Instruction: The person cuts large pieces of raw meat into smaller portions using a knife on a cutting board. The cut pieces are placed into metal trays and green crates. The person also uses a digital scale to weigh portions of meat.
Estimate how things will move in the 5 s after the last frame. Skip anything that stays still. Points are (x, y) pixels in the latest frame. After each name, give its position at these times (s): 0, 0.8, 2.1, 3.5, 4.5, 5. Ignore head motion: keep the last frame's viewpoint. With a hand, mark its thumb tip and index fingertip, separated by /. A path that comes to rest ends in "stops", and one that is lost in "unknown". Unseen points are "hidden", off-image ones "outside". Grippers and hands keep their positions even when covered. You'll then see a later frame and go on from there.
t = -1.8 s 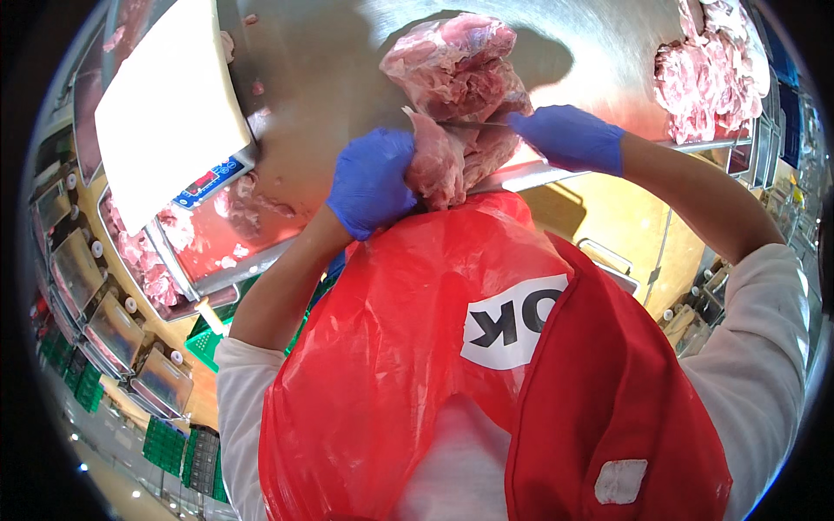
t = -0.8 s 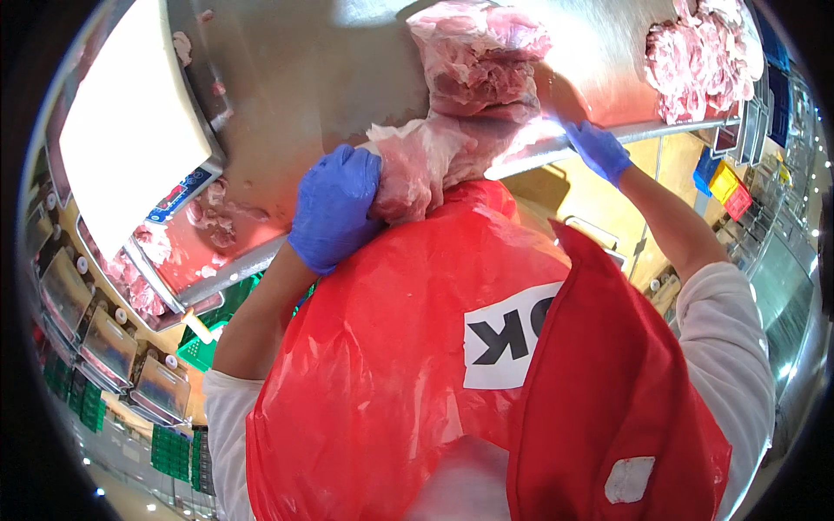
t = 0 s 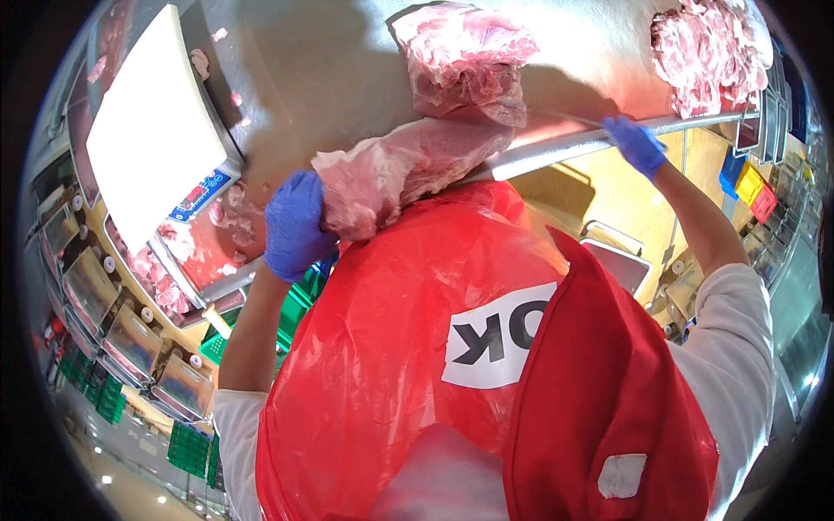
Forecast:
black-handled butcher knife: (584, 121) (520, 66) (522, 18) (438, 2) (284, 75) (200, 131)
thick rounded chunk of raw meat: (465, 63) (466, 61) outside outside (121, 144) (121, 144)
broad ragged slab of raw meat: (401, 169) (354, 130) (412, 114) (302, 187) stops
left hand: (332, 211)/(323, 188) (442, 18)/(429, 3) (461, 119)/(441, 56) (263, 16)/outside (125, 278)/(121, 266) (109, 231)/(107, 225)
right hand: (607, 130)/(609, 124) (521, 54)/(504, 53) (537, 38)/(533, 26) outside (276, 92)/(283, 97) (224, 154)/(223, 143)

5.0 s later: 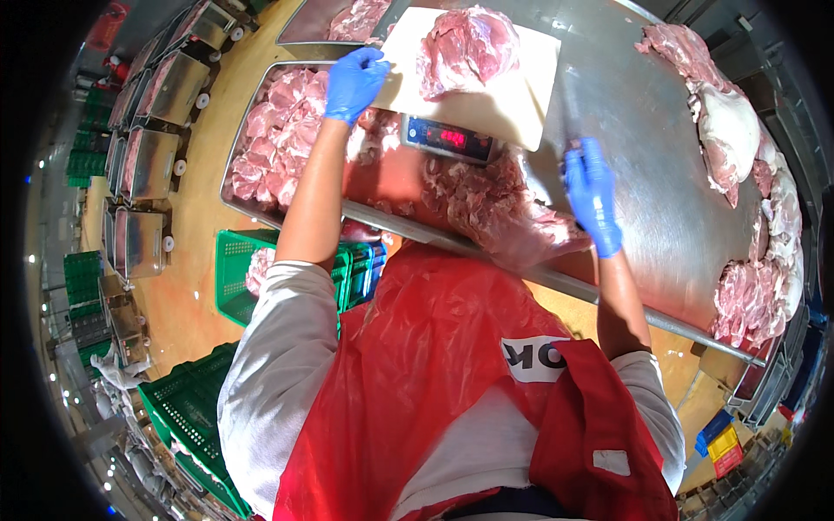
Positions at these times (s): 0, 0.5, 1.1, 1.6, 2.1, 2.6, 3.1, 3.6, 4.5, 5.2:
black-handled butcher knife: (573, 130) (470, 79) (464, 101) (443, 80) (550, 172) (588, 144) (528, 47) (496, 63) (503, 141) (437, 98)
oval slice of raw meat: hidden (431, 72) (434, 83) (420, 97) (310, 12) hidden hidden hidden hidden hidden
left hand: (384, 63)/(381, 58) (438, 70)/(421, 73) (434, 81)/(422, 70) (407, 104)/(399, 90) (297, 12)/(300, 14) (441, 20)/(446, 5) (428, 64)/(427, 51) (456, 62)/(458, 47) (337, 94)/(339, 85) (396, 90)/(397, 85)
right hand: (571, 153)/(570, 148) (481, 103)/(490, 99) (473, 119)/(474, 107) (455, 104)/(467, 104) (552, 200)/(559, 196) (569, 153)/(564, 157) (522, 37)/(518, 44) (488, 69)/(496, 78) (514, 155)/(523, 151) (451, 124)/(457, 120)

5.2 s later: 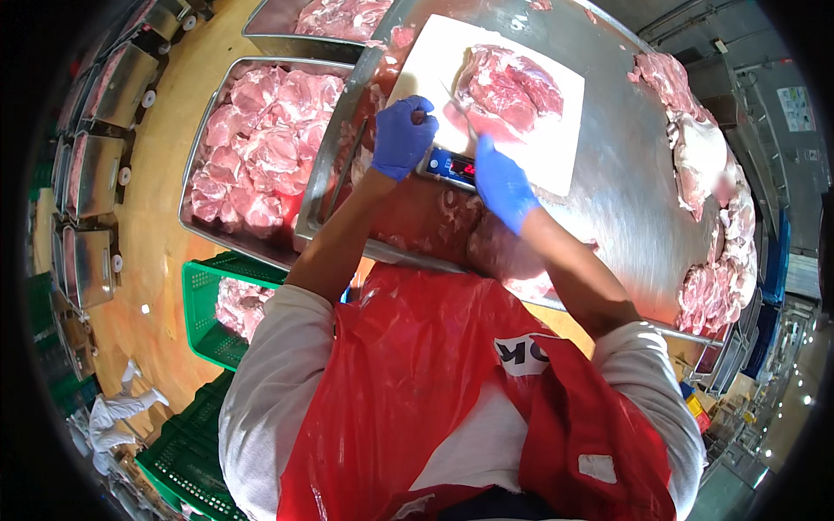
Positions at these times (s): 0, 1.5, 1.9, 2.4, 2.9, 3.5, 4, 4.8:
black-handled butcher knife: (470, 130) (562, 157) (550, 135) (558, 89) (480, 96) (530, 129) (537, 157) (567, 186)
thin fatty strip of meat: hidden hidden hidden hidden hidden (468, 124) (465, 133) (439, 127)
left hand: (426, 115)/(425, 109) (351, 2)/(344, 6) (487, 45)/(496, 38) (467, 124)/(459, 93) (475, 130)/(475, 119) (468, 135)/(469, 119) (458, 151)/(453, 140) (411, 129)/(414, 118)
right hand: (486, 162)/(489, 157) (563, 188)/(569, 190) (548, 138)/(540, 134) (543, 99)/(547, 97) (494, 117)/(501, 108) (546, 160)/(546, 145) (558, 169)/(554, 167) (587, 204)/(586, 193)

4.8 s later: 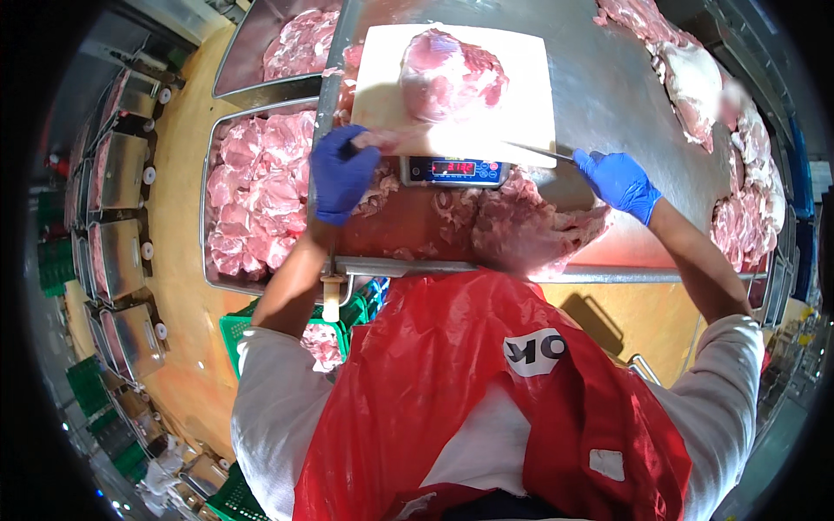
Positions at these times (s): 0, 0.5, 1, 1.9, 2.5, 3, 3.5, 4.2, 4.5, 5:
black-handled butcher knife: (554, 155) (560, 166) (550, 131) (472, 74) (534, 149) (478, 132) (430, 97) (414, 112) (505, 164) (628, 174)
thin fatty strip of meat: (397, 138) (278, 27) hidden hidden hidden hidden hidden hidden hidden hidden
small red meat trimming: hidden hidden hidden hidden hidden (427, 117) (419, 133) (402, 138) (291, 74) hidden
left hand: (372, 148)/(371, 137) (208, 19)/(194, 14) (397, 32)/(401, 14) (448, 111)/(437, 99) (433, 108)/(415, 95) (421, 115)/(416, 124) (401, 133)/(394, 134) (384, 141)/(389, 135) (259, 57)/(262, 56) (454, 45)/(449, 25)
right hand: (580, 168)/(577, 157) (556, 154)/(555, 158) (544, 120)/(532, 120) (475, 91)/(487, 89) (547, 184)/(553, 177) (497, 155)/(499, 145) (456, 127)/(457, 114) (431, 140)/(433, 144) (528, 178)/(526, 172) (621, 181)/(616, 189)

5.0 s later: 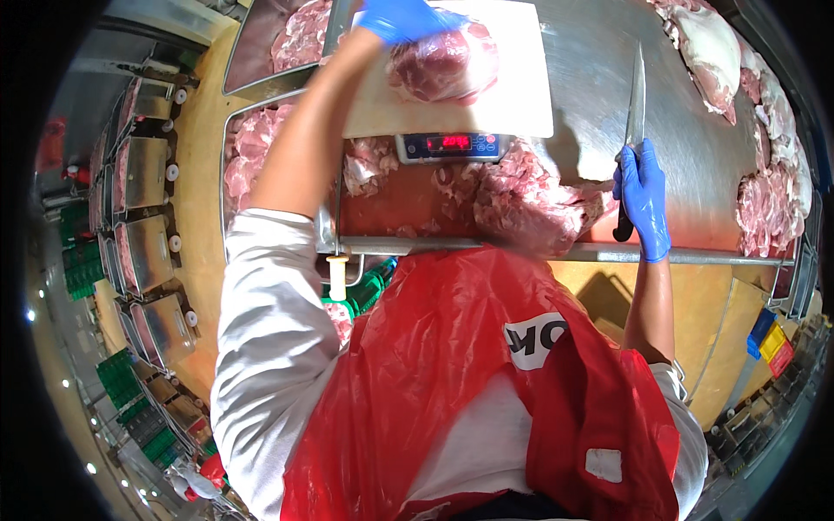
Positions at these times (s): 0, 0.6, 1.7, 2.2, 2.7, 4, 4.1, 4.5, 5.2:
black-handled butcher knife: (633, 141) (589, 102) (436, 50) (480, 75) (429, 49) (526, 34) (509, 23) (455, 49) (233, 156)
thick rounded chunk of raw meat: (443, 61) (418, 57) (409, 44) (397, 54) (406, 51) (402, 55) (395, 57) (392, 109) (244, 196)
left hand: (428, 22)/(420, 3) (394, 66)/(409, 25) (411, 60)/(397, 55) (365, 70)/(364, 76) (390, 59)/(372, 43) (357, 70)/(359, 68) (358, 64)/(365, 56) (336, 113)/(339, 90) (217, 190)/(227, 175)
right hand: (625, 149)/(622, 158) (587, 119)/(588, 121) (441, 68)/(453, 64) (482, 83)/(499, 86) (435, 72)/(442, 74) (512, 39)/(512, 48) (499, 12)/(495, 20) (451, 39)/(432, 49) (232, 157)/(235, 161)

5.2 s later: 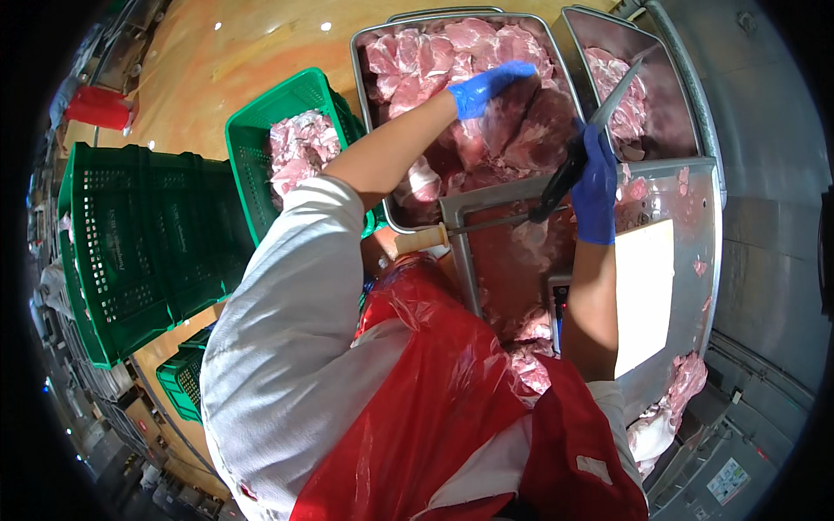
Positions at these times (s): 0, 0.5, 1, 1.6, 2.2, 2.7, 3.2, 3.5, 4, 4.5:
black-handled butcher knife: (589, 133) (570, 415) (502, 490) (540, 435) (547, 432) (569, 422) (550, 415) (537, 419) (563, 441) (544, 441)
thick rounded chunk of raw meat: (528, 128) (541, 151) hidden hidden hidden hidden hidden hidden hidden hidden
broad ragged slab of raw meat: (528, 358) (528, 358) (528, 386) (565, 436) (581, 450) (584, 456) (579, 467) (579, 467) (579, 467) (543, 443)
fat-edged wedge of raw meat: hidden hidden hidden hidden (586, 408) (580, 411) (578, 408) (562, 409) (706, 349) hidden
left hand: (521, 69)/(524, 70) (487, 194)/(494, 196) (499, 374)/(544, 351) (550, 393)/(569, 371) (576, 400)/(601, 399) (570, 407)/(588, 401) (569, 410)/(587, 395) (566, 412)/(565, 408) (720, 355)/(718, 347) (535, 410)/(536, 390)
right hand: (593, 138)/(577, 126) (579, 411)/(568, 393) (505, 491)/(503, 479) (540, 435)/(539, 428) (535, 431)/(537, 434) (559, 421)/(558, 424) (540, 412)/(542, 414) (530, 420)/(527, 422) (551, 446)/(548, 441) (543, 445)/(544, 435)

